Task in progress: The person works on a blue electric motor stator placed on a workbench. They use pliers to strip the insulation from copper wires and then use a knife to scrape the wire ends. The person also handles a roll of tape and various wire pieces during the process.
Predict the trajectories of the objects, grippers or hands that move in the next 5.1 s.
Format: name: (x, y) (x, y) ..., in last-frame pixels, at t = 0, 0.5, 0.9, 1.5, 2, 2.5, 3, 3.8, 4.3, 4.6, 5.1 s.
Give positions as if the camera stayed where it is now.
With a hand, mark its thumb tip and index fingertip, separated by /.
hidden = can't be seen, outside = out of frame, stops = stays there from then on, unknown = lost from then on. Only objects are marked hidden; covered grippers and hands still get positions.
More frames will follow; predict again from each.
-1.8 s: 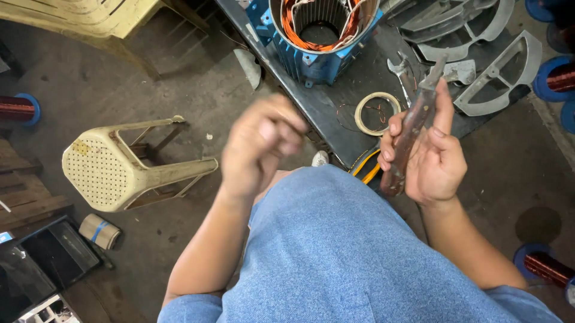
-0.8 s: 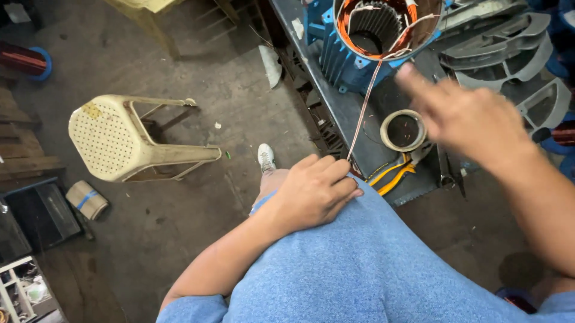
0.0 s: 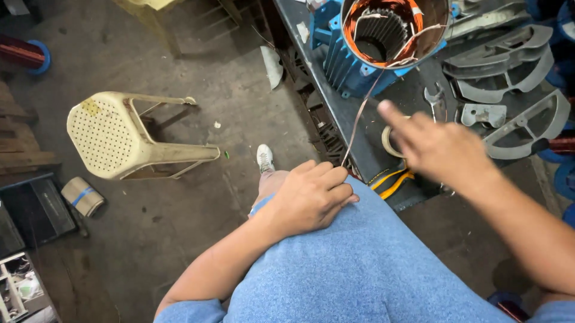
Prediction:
wooden-handled knife: (377, 105) (354, 160) (352, 162) (349, 165) (418, 159) (435, 144) (455, 74) (443, 74) (389, 137) (399, 169) (393, 188)
left hand: (356, 196)/(338, 197) (350, 201)/(331, 202) (348, 203)/(330, 207) (345, 210)/(326, 211) (282, 156)/(294, 150) (316, 9)/outside (311, 17)/outside outside outside (306, 127)/(316, 124) (354, 167)/(370, 165)
right hand: (399, 144)/(380, 113) (379, 187)/(358, 159) (378, 196)/(354, 169) (375, 195)/(353, 169) (414, 175)/(434, 141) (435, 112)/(436, 121) (437, 62)/(458, 42) (427, 68)/(449, 25) (383, 123)/(397, 105) (372, 165)/(375, 153) (371, 193)/(371, 184)

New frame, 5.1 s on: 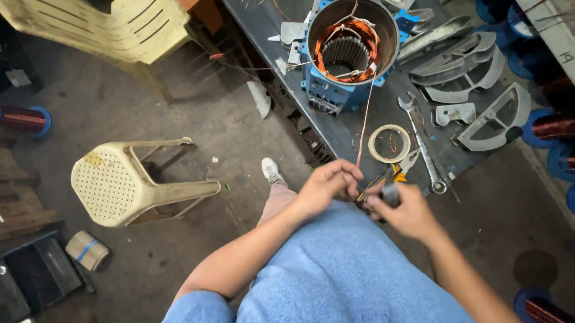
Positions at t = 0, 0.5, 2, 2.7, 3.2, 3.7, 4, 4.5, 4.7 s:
wooden-handled knife: (389, 195) (436, 96) (408, 154) (418, 148) (400, 149) (378, 107) (393, 170) (412, 159) (412, 170)
left hand: (350, 181)/(364, 177) (350, 185)/(356, 185) (339, 184)/(346, 186) (336, 186)/(344, 186) (335, 184)/(340, 187) (333, 186)/(338, 189) (327, 185)/(331, 190) (329, 187)/(332, 192) (326, 191)/(331, 193)
right hand: (370, 203)/(368, 194) (396, 102)/(409, 96) (372, 158)/(381, 155) (374, 143)/(388, 145) (365, 152)/(370, 148) (369, 122)/(379, 119) (356, 167)/(365, 164) (366, 153)/(378, 153) (364, 174)/(376, 170)

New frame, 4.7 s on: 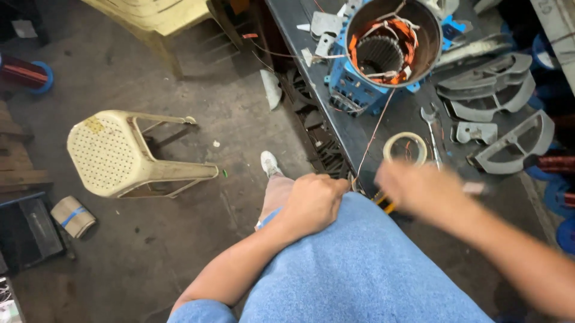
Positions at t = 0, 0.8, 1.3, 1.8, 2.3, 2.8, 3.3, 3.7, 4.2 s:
wooden-handled knife: (431, 183) (443, 141) (464, 175) (454, 184) (419, 128) (422, 122) (426, 141) (372, 134) (358, 160)
left hand: (338, 192)/(343, 195) (343, 196)/(351, 196) (333, 200)/(336, 182) (363, 133)/(355, 107) (321, 166)/(326, 163) (355, 144)/(357, 142) (329, 154)/(338, 152) (331, 158)/(340, 158) (333, 159)/(342, 161)
right hand: (381, 181)/(392, 178) (389, 139)/(402, 144) (448, 157)/(430, 164) (448, 173)/(431, 157) (412, 137)/(414, 108) (414, 129)/(414, 100) (389, 139)/(377, 116) (376, 159)/(363, 136) (359, 179)/(350, 159)

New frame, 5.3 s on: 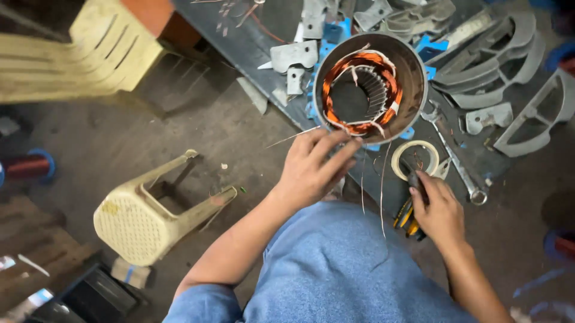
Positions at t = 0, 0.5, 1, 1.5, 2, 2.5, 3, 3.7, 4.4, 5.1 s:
wooden-handled knife: (417, 184) (414, 180) (423, 193) (423, 233) stops
left hand: (350, 158)/(358, 144) (364, 137)/(362, 128) (370, 178)/(365, 170) (328, 299)/(330, 275) (302, 265)/(311, 251) (300, 227)/(308, 220) (316, 197)/(318, 189) (314, 201)/(274, 157) (349, 94)/(359, 92) (299, 154)/(301, 105)
right hand: (412, 188)/(416, 173) (401, 184)/(407, 169) (400, 188)/(405, 170) (423, 136)/(432, 114) (526, 99)/(525, 103) (554, 135)/(532, 163) (409, 191)/(422, 175) (408, 173)/(442, 131) (460, 90)/(429, 94) (383, 166)/(387, 162)

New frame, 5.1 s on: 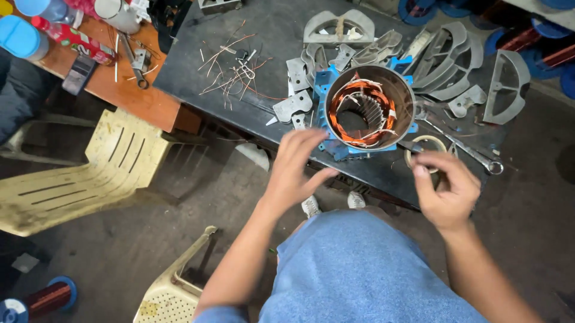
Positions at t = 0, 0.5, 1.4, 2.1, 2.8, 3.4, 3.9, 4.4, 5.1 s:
left hand: (340, 172)/(329, 133) (352, 146)/(357, 133) (336, 144)/(344, 136) (355, 163)/(349, 111) (257, 189)/(261, 173) (282, 254)/(289, 250) (334, 295)/(325, 278) (344, 311)/(335, 290) (241, 306)/(244, 293)
right hand: (409, 161)/(411, 156) (381, 150)/(375, 148) (398, 171)/(393, 165) (397, 178)/(408, 147) (445, 164)/(445, 144) (425, 148)/(410, 149) (444, 189)/(438, 184) (446, 115)/(446, 91) (468, 189)/(478, 184)

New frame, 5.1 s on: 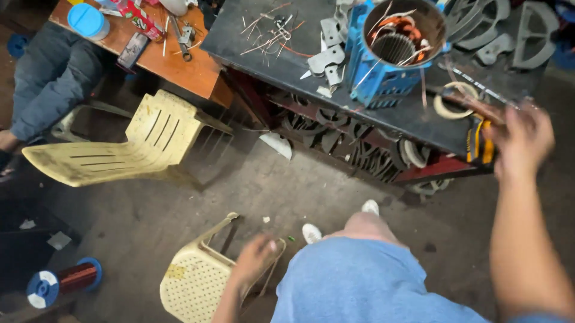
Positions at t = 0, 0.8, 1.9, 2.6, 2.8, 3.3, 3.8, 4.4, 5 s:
keys on a key ring: (281, 27) (281, 27) outside outside stops
bunch of wire and sleeving scraps: (268, 37) (268, 37) (268, 37) (268, 28) (274, 36) (280, 15) (265, 27) (266, 21) (271, 9)
left hand: (273, 241)/(275, 233) (277, 93)/(279, 81) outside (292, 37)/(290, 21) (290, 38)/(290, 39) (279, 10)/(282, 10) (258, 7)/outside (282, 43)/(288, 37) (275, 9)/(275, 11)
right hand: (504, 114)/(514, 108) (338, 118)/(330, 99) (289, 69)/(289, 63) (296, 103)/(298, 95) (288, 91)/(287, 84) (299, 79)/(299, 71) (295, 93)/(295, 86) (295, 119)/(297, 112) (387, 144)/(391, 137)

